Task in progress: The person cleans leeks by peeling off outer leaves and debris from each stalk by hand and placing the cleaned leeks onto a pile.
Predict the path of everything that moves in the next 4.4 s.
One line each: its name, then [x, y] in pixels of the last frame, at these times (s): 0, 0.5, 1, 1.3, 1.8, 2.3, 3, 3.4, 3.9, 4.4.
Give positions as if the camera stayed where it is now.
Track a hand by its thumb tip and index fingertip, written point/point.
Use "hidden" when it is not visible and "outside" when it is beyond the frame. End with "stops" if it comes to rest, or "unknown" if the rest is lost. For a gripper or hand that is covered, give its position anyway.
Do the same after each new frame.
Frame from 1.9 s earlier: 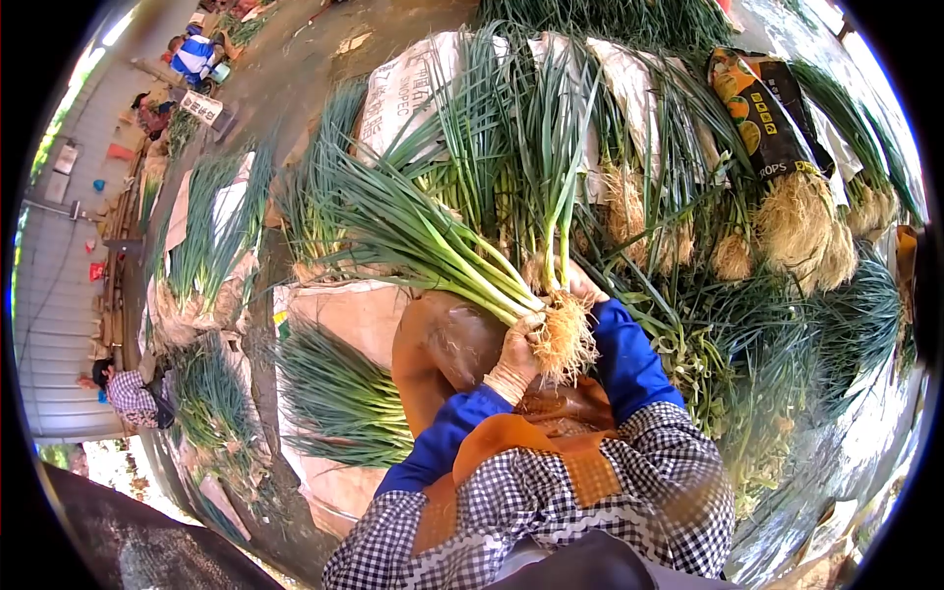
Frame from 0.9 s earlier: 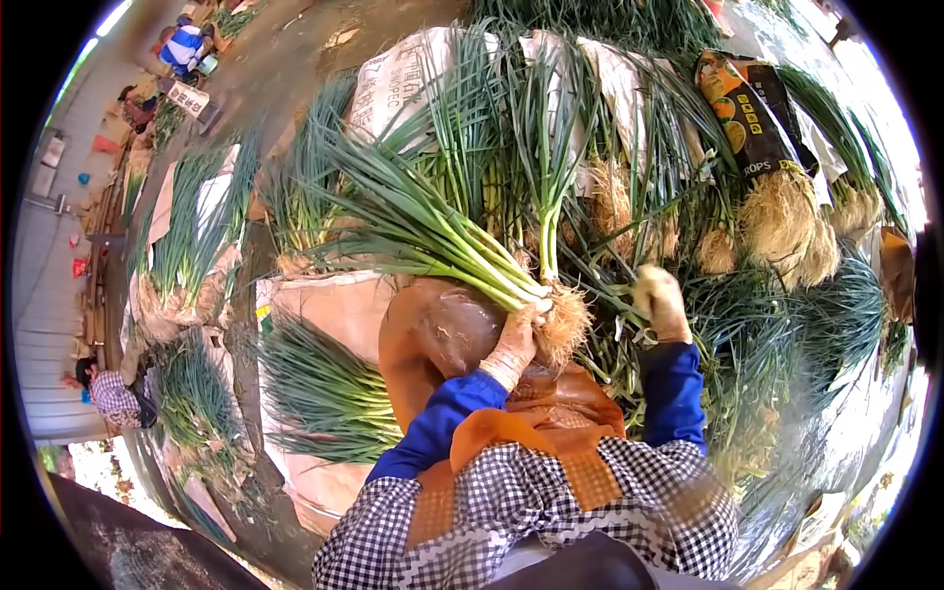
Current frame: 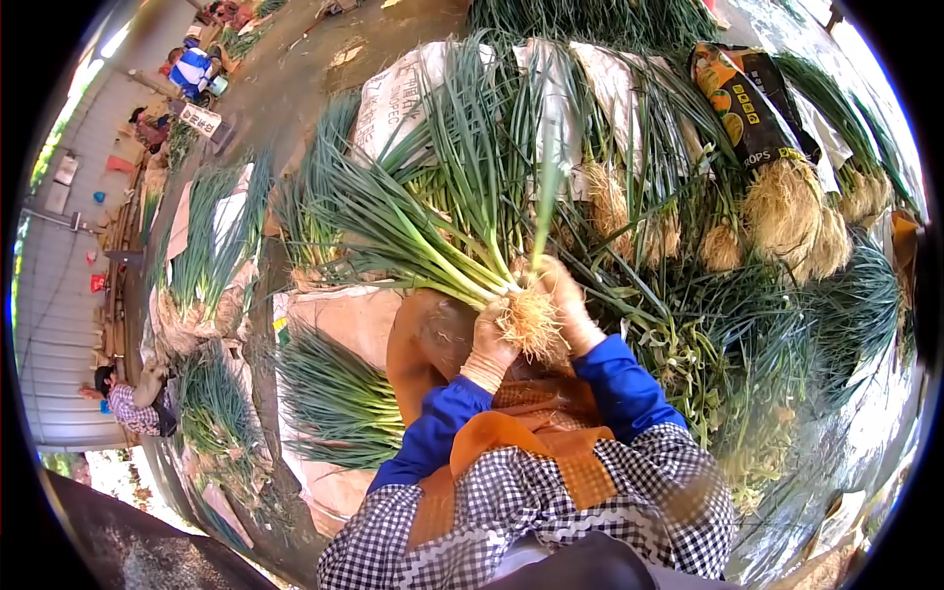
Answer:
large bunch of leeks: [445, 248] [392, 238] [459, 249] [462, 248] [461, 250] [454, 246] [465, 240] [465, 242] [458, 241] [466, 244]
left hand: [494, 303]/[512, 292] [412, 294]/[427, 274] [521, 305]/[535, 295] [533, 308]/[542, 303] [523, 306]/[536, 297] [505, 310]/[521, 301] [516, 302]/[535, 293] [514, 301]/[525, 294] stops
right hand: [542, 270]/[538, 261] [528, 243]/[528, 247] [575, 311]/[571, 291] [556, 235]/[555, 249] [637, 300]/[638, 309] [532, 284]/[508, 296] [535, 237]/[531, 241] [598, 293]/[595, 310] [534, 258]/[541, 256] [602, 316]/[609, 317]

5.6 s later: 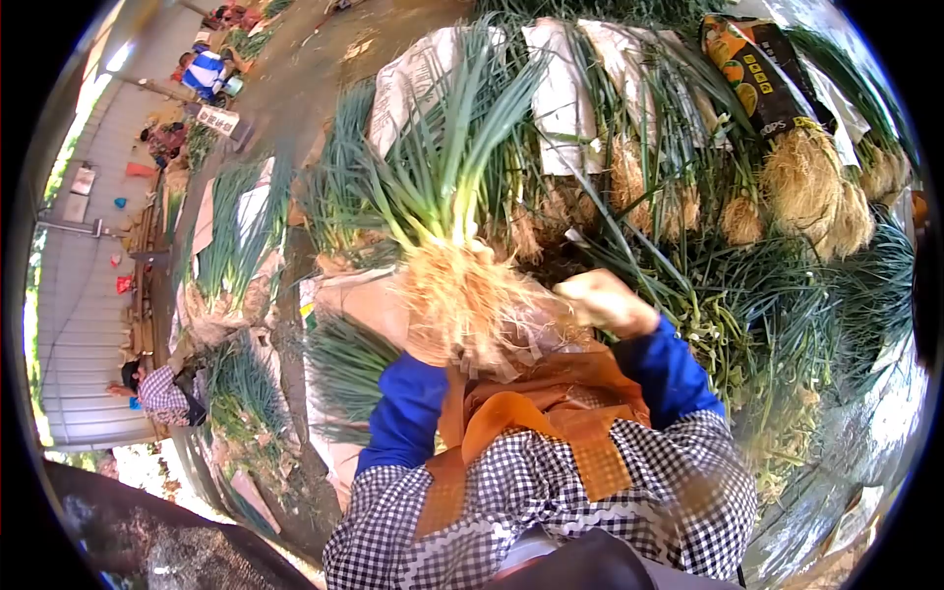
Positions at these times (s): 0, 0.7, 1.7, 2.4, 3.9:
large bunch of leeks: [443, 199] [256, 317] [238, 368] [198, 400] [362, 362]
left hand: [443, 267]/[460, 239] [198, 390]/[216, 339] [181, 453]/[186, 417] [208, 426]/[216, 398] [392, 357]/[393, 348]
right hand: [574, 287]/[569, 309] [397, 256]/[399, 247] [315, 287]/[312, 282] [624, 183]/[615, 184] [727, 341]/[737, 342]

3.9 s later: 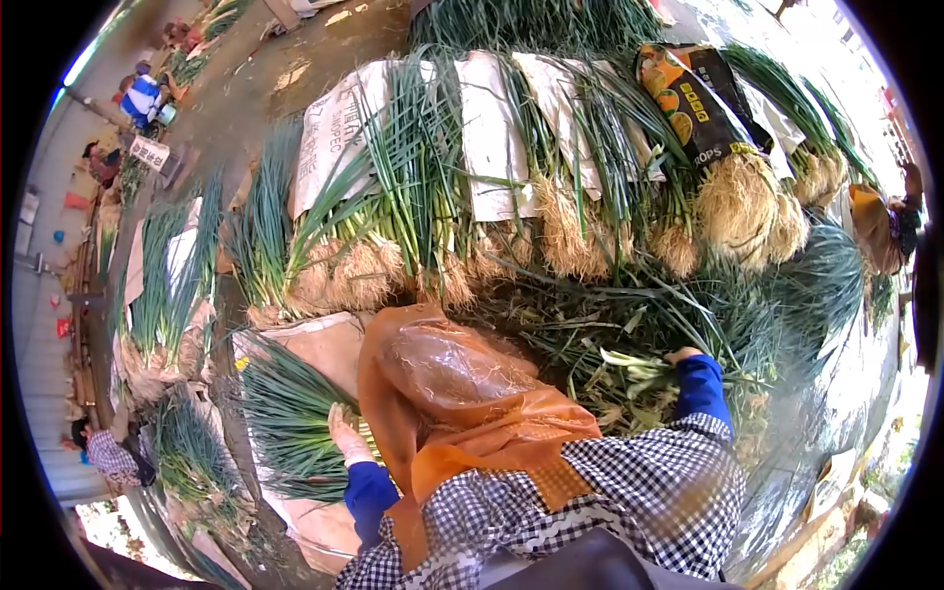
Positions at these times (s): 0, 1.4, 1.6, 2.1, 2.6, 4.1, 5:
small bunch of leeks: hidden hidden [509, 203] [502, 239] [509, 253] [499, 249] [484, 248]
left hand: [336, 413]/[335, 404] [494, 307]/[505, 299] [501, 305]/[508, 295] [527, 331]/[535, 331] [530, 334]/[530, 330] [515, 333]/[521, 324] [494, 322]/[512, 333]
right hand: [666, 360]/[676, 359] [546, 223]/[565, 228] [520, 230]/[538, 231] [514, 266]/[524, 270] [517, 262]/[529, 258] [512, 288]/[513, 299] [492, 290]/[487, 293]

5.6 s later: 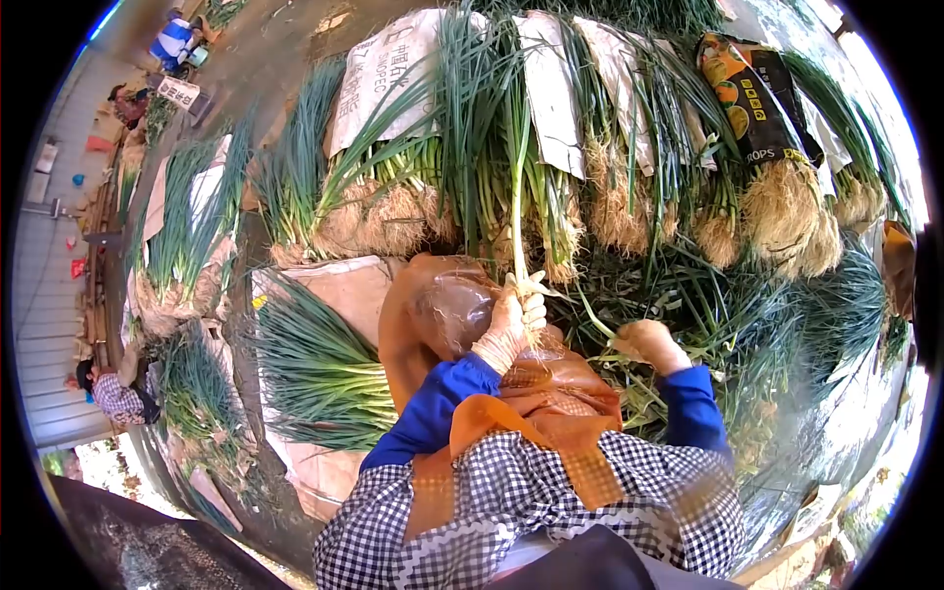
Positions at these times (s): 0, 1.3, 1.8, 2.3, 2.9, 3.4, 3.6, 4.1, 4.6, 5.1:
small bunch of leeks: [518, 206] [505, 187] [503, 188] [502, 188] [507, 186] [509, 190] [505, 192] [499, 190] [490, 190] [501, 197]
left hand: [511, 270]/[543, 275] [539, 271]/[533, 267] [540, 272]/[533, 262] [530, 268]/[528, 262] [526, 273]/[532, 264] [530, 267]/[536, 256] [526, 274]/[529, 263] [514, 269]/[530, 269] [502, 265]/[522, 267] [528, 275]/[542, 273]
right hand: [603, 339]/[615, 338] [584, 250]/[579, 256] [526, 187]/[543, 193] [601, 304]/[595, 310] [535, 210]/[534, 208] [586, 284]/[596, 277] [531, 270]/[548, 275] [532, 242]/[514, 249] [583, 289]/[593, 296] [539, 237]/[545, 248]

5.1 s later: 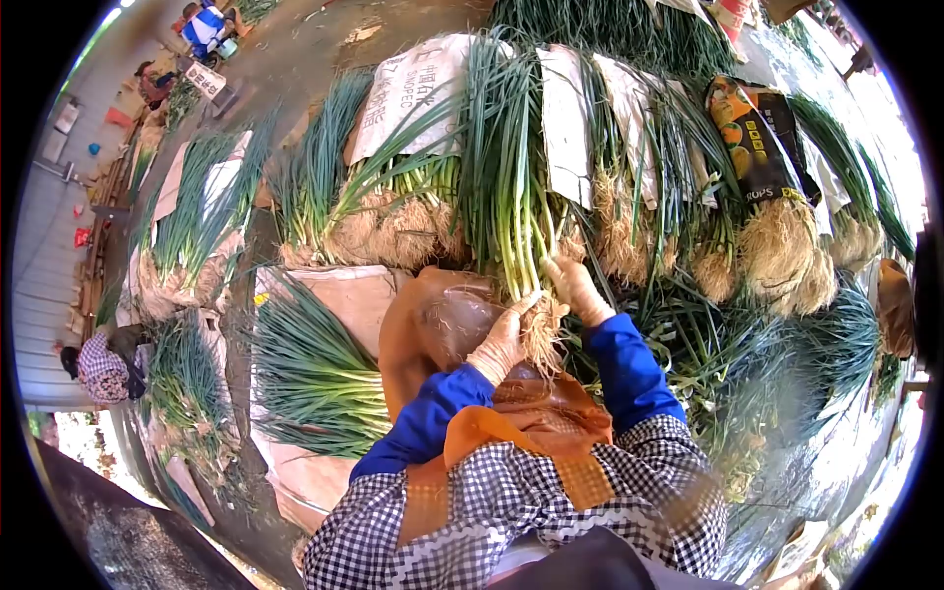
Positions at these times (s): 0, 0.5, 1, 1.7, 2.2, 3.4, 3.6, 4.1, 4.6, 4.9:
small bunch of leeks: [513, 218] [514, 218] [515, 222] [514, 225] [513, 219] [512, 224] [520, 225] [483, 200] [504, 224] [518, 232]
left hand: [532, 294]/[546, 294] [527, 293]/[541, 292] [534, 302]/[541, 296] [536, 310]/[538, 305] [533, 299]/[543, 294] [538, 303]/[544, 301] [543, 305]/[549, 302] [491, 291]/[508, 265] [521, 306]/[527, 297] [537, 309]/[546, 303]
right hand: [545, 260]/[550, 271] [630, 314]/[639, 315] [555, 283]/[554, 286] [542, 302]/[550, 298] [584, 358]/[592, 357] [572, 329]/[577, 334] [624, 367]/[631, 368] [555, 234]/[569, 240] [570, 255]/[590, 260] [562, 275]/[560, 278]

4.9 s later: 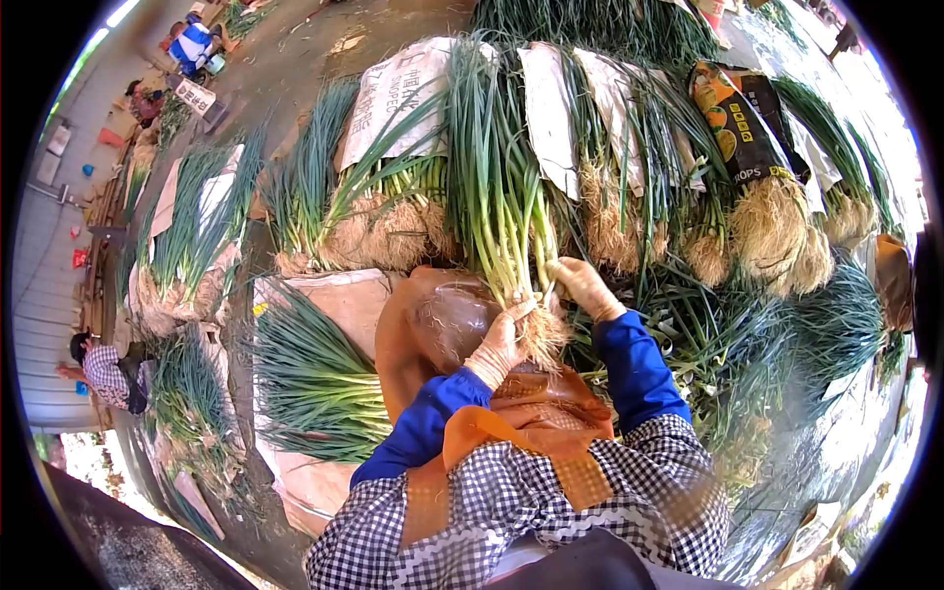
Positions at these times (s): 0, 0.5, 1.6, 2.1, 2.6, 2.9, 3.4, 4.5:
small bunch of leeks: [504, 226] [509, 227] [509, 228] [506, 227] [503, 224] [496, 207] [442, 191] [247, 250]
left hand: [529, 300]/[537, 295] [533, 303]/[540, 292] [512, 294]/[535, 293] [513, 299]/[526, 296] [499, 294]/[524, 293] [486, 283]/[519, 275] [406, 267]/[435, 253] [156, 325]/[221, 293]
right hand: [551, 266]/[551, 270] [617, 299]/[630, 298] [550, 241]/[540, 253] [529, 254]/[533, 259] [571, 315]/[581, 317] [549, 242]/[559, 246] [571, 268]/[581, 270] [506, 198]/[505, 184]

